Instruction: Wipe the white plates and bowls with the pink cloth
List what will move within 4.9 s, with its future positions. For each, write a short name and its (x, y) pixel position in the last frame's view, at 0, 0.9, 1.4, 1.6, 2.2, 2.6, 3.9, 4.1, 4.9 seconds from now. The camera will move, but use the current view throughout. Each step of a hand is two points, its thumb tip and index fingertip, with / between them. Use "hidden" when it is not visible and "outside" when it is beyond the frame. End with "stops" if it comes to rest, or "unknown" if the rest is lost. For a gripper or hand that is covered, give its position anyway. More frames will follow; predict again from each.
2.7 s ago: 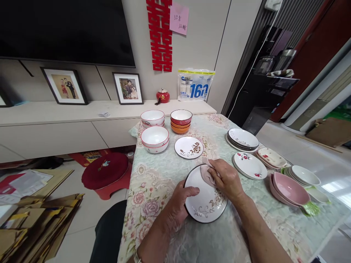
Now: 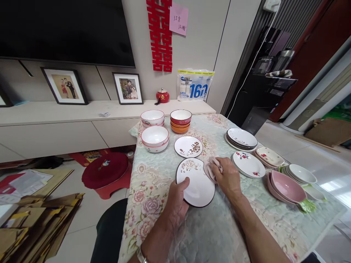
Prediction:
white plate with dark rim and brown floral pattern: (196, 182) (196, 185) (197, 183) (197, 183) (197, 182) (198, 183) (196, 181) (198, 181) (206, 168)
pink cloth: (211, 168) (189, 166) (201, 179) (193, 163) (215, 197) (193, 162) (216, 184) (216, 184) (220, 175)
left hand: (192, 177)/(191, 173) (179, 170)/(191, 167) (180, 170)/(191, 168) (181, 169)/(191, 166) (181, 170)/(192, 169) (182, 170)/(192, 166) (178, 169)/(190, 166) (179, 168)/(192, 166) (183, 168)/(194, 169)
right hand: (211, 164)/(212, 160) (190, 174)/(187, 169) (200, 172)/(200, 172) (191, 171)/(189, 167) (203, 187)/(205, 188) (193, 173)/(188, 168) (208, 167)/(205, 166) (209, 171)/(206, 167) (220, 164)/(222, 156)

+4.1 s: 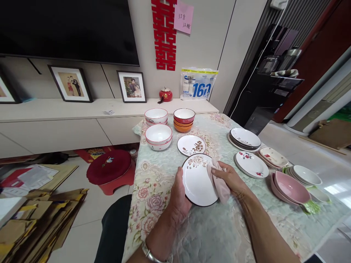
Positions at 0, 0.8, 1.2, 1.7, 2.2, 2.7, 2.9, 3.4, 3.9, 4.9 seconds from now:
white plate with dark rim and brown floral pattern: (201, 180) (209, 167) (204, 171) (208, 180) (206, 187) stops
pink cloth: (219, 183) (223, 174) (218, 174) (217, 162) (215, 164) (191, 167) (189, 172) (188, 172) (197, 166) (201, 164)
left hand: (182, 166)/(196, 165) (186, 166)/(197, 167) (189, 171)/(203, 175) (193, 180)/(195, 166) (199, 186)/(199, 168) (197, 188)/(199, 173) (196, 186)/(198, 172) (185, 169)/(197, 167) stops
right hand: (212, 170)/(209, 166) (224, 163)/(225, 155) (220, 170)/(218, 162) (219, 170)/(216, 165) (214, 166)/(216, 156) (195, 179)/(186, 175) (195, 175)/(188, 172) (188, 181)/(185, 181) (198, 168)/(194, 168) (207, 166)/(201, 162)

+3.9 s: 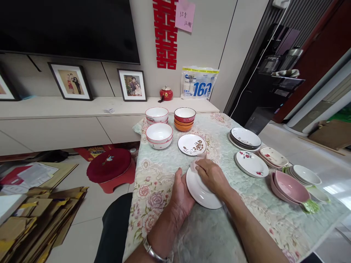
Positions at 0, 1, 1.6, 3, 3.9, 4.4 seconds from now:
white plate with dark rim and brown floral pattern: (206, 186) (206, 187) (206, 185) (206, 187) (202, 182) (206, 196)
left hand: (184, 167)/(198, 164) (184, 167)/(199, 165) (185, 167)/(199, 164) (191, 170)/(198, 167) (189, 169)/(196, 165) (201, 177)/(201, 172)
right hand: (199, 167)/(195, 167) (208, 165)/(201, 161) (199, 173)/(193, 172) (198, 165)/(195, 167) (203, 169)/(200, 170) (202, 172)/(196, 174)

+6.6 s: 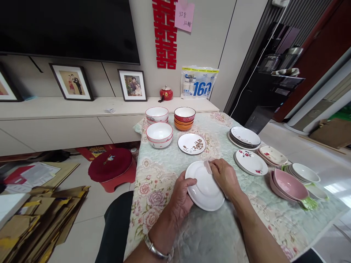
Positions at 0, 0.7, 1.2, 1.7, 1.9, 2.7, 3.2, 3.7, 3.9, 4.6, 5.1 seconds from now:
white plate with dark rim and brown floral pattern: (205, 186) (207, 193) (204, 187) (202, 183) (200, 183) (200, 182) (202, 182) (203, 183) (204, 185) (206, 188) (207, 190)
pink cloth: (208, 167) (195, 169) (205, 165) (205, 168) (197, 170) (192, 178) (204, 168) (203, 166) (201, 168) (205, 165) (203, 164)
left hand: (198, 182)/(197, 169) (204, 183)/(202, 172) (200, 176)/(198, 168) (186, 167)/(196, 165) (186, 168)/(195, 165) (186, 168)/(196, 167) (188, 168)/(197, 166) (190, 171)/(196, 167) (190, 169)/(198, 167) (199, 180)/(198, 169) (202, 184)/(201, 170)
right hand: (212, 164)/(209, 167) (199, 166)/(197, 170) (207, 165)/(204, 167) (208, 168)/(205, 168) (201, 176)/(199, 177) (198, 179)/(195, 181) (210, 169)/(204, 168) (208, 166)/(205, 167) (206, 169)/(202, 170) (208, 165)/(206, 167) (207, 164)/(205, 167)

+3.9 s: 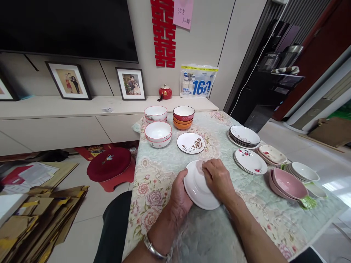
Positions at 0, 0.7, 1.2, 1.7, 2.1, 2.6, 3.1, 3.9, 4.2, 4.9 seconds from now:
white plate with dark rim and brown floral pattern: (203, 185) (206, 188) (207, 190) (204, 188) (207, 190) (207, 190) (199, 178) (200, 185) stops
pink cloth: (201, 167) (204, 165) (203, 164) (204, 164) (201, 163) (204, 163) (201, 169) (191, 171) (203, 166) (201, 165)
left hand: (189, 169)/(197, 166) (199, 179)/(197, 168) (202, 183)/(201, 170) (198, 175)/(199, 167) (202, 180)/(202, 171) (202, 180)/(203, 169) (193, 169)/(193, 163) (194, 177)/(194, 168) (193, 173)/(195, 164) (191, 177)/(193, 166)
right hand: (206, 168)/(202, 169) (208, 164)/(206, 167) (207, 164)/(204, 167) (207, 165)/(205, 167) (204, 163)/(203, 166) (208, 162)/(206, 165) (203, 168)/(200, 170) (198, 175)/(192, 176) (206, 169)/(203, 171) (205, 169)/(202, 169)

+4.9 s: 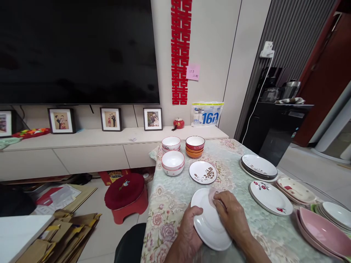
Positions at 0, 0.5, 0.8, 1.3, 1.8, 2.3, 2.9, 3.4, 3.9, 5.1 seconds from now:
white plate with dark rim and brown floral pattern: (212, 218) (212, 216) (213, 214) (214, 214) (214, 214) (211, 211) (207, 205) (209, 208) (214, 212) (218, 202)
pink cloth: (213, 196) (208, 189) (211, 190) (218, 188) (202, 195) (207, 190) (214, 184) (219, 188) (217, 182) (244, 227)
left hand: (203, 209)/(205, 196) (208, 216)/(207, 195) (212, 217)/(210, 197) (214, 221)/(211, 197) (213, 218)/(207, 195) (211, 217)/(206, 194) (198, 197)/(198, 188) (202, 199)/(201, 192) (206, 202)/(207, 192) (213, 217)/(206, 191)
right hand: (217, 200)/(214, 201) (212, 188)/(210, 190) (214, 190)/(211, 191) (220, 186)/(217, 187) (205, 198)/(201, 200) (211, 193)/(207, 192) (216, 190)/(213, 189) (219, 187)/(216, 186) (222, 188)/(218, 186) (226, 189)/(224, 188)

